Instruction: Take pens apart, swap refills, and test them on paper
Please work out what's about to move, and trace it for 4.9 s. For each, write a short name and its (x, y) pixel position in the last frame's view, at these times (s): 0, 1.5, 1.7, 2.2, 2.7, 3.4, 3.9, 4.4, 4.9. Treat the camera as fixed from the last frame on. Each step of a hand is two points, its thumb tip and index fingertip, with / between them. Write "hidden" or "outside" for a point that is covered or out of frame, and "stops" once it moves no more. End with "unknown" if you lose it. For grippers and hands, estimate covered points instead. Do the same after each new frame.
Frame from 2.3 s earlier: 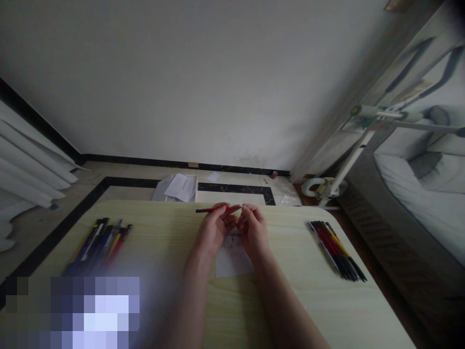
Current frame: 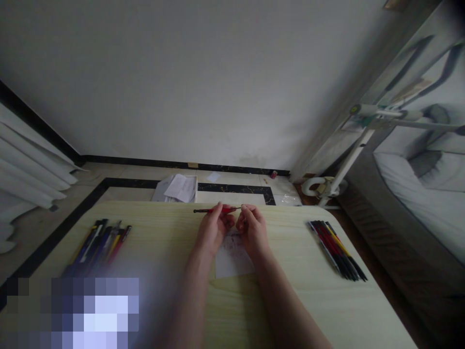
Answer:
left hand: (222, 204)/(228, 207) (223, 204)/(227, 205) (223, 204)/(227, 206) (227, 208)/(229, 206) (227, 207)/(227, 206) (224, 205)/(225, 205) (223, 205)/(223, 205) (221, 205)/(222, 205) (209, 203)/(212, 203)

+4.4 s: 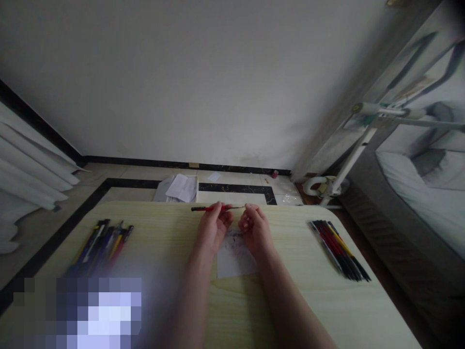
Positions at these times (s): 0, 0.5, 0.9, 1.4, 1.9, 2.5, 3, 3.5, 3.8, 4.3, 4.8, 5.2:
red and black pen: (214, 207) (210, 207) (210, 206) (198, 208) (189, 209) (191, 209) (194, 208) (211, 209) (215, 209) (223, 210) stops
small pen tip cone: (245, 207) (244, 207) (243, 207) (237, 211) (257, 213) (268, 240) hidden hidden hidden hidden hidden hidden
left hand: (222, 205)/(223, 205) (211, 203)/(214, 203) (209, 202)/(215, 202) (192, 204)/(199, 203) (179, 206)/(189, 204) (184, 204)/(194, 204) (189, 203)/(199, 203) (215, 205)/(218, 208) (220, 206)/(224, 210) (233, 210)/(233, 214) (230, 207)/(235, 206) (231, 207)/(241, 203)
right hand: (249, 207)/(251, 212) (248, 207)/(249, 211) (246, 208)/(248, 211) (240, 211)/(242, 212) (265, 214)/(267, 216) (270, 243)/(273, 249) (271, 236)/(275, 247) (232, 216)/(233, 213) (233, 213)/(231, 206) (240, 212)/(236, 213) stops

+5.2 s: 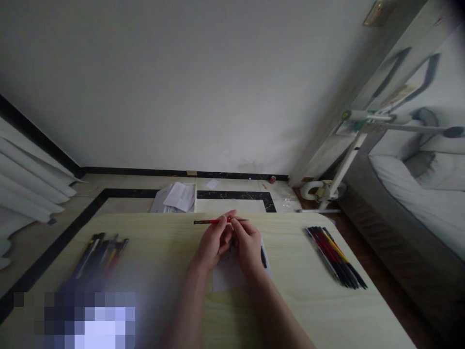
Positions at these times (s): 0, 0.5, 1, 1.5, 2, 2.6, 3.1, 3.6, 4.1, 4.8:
red and black pen: (218, 221) (221, 221) (226, 220) (228, 217) (225, 218) (228, 219) (223, 219) stops
left hand: (225, 218)/(235, 212) (224, 219)/(235, 212) (215, 214)/(231, 208) (206, 215)/(224, 212) (203, 214)/(220, 215) (209, 215)/(221, 217) (201, 215)/(218, 218) (202, 215)/(216, 216) (203, 215)/(220, 217) (201, 214)/(221, 217)
right hand: (234, 221)/(230, 223) (234, 221)/(230, 222) (240, 219)/(236, 221) (244, 217)/(240, 220) (240, 218)/(234, 218) (246, 217)/(236, 217) (243, 219)/(233, 218) (243, 218)/(234, 216) (243, 218)/(233, 217) (240, 218)/(230, 218)

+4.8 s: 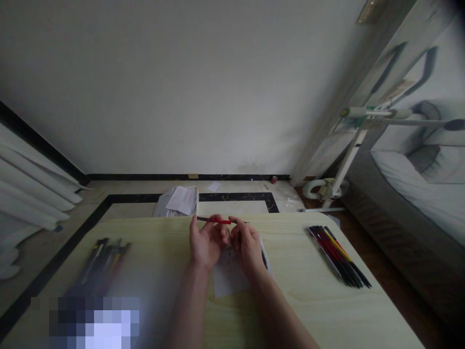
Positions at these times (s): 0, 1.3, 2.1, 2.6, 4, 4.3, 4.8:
left hand: (200, 217)/(221, 220) (199, 218)/(221, 220) (201, 218)/(220, 219) (200, 217)/(221, 220) (198, 217)/(222, 220) (212, 217)/(223, 219) (209, 217)/(218, 218)

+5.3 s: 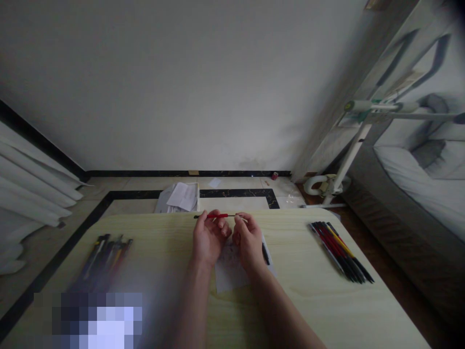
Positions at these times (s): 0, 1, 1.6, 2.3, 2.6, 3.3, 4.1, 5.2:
left hand: (209, 213)/(219, 213) (196, 214)/(222, 214) stops

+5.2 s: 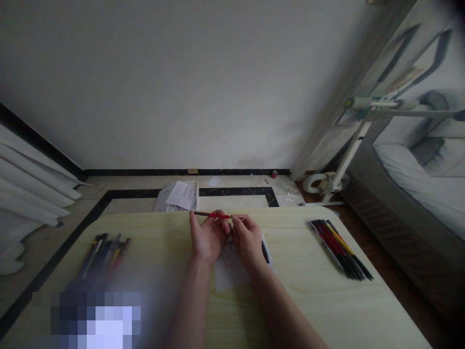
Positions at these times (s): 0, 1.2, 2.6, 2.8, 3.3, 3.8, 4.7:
left hand: (196, 212)/(222, 214) (197, 212)/(222, 215) (200, 210)/(222, 215) (206, 210)/(222, 214) (217, 211)/(225, 214) (218, 212)/(225, 215) (196, 211)/(221, 214)

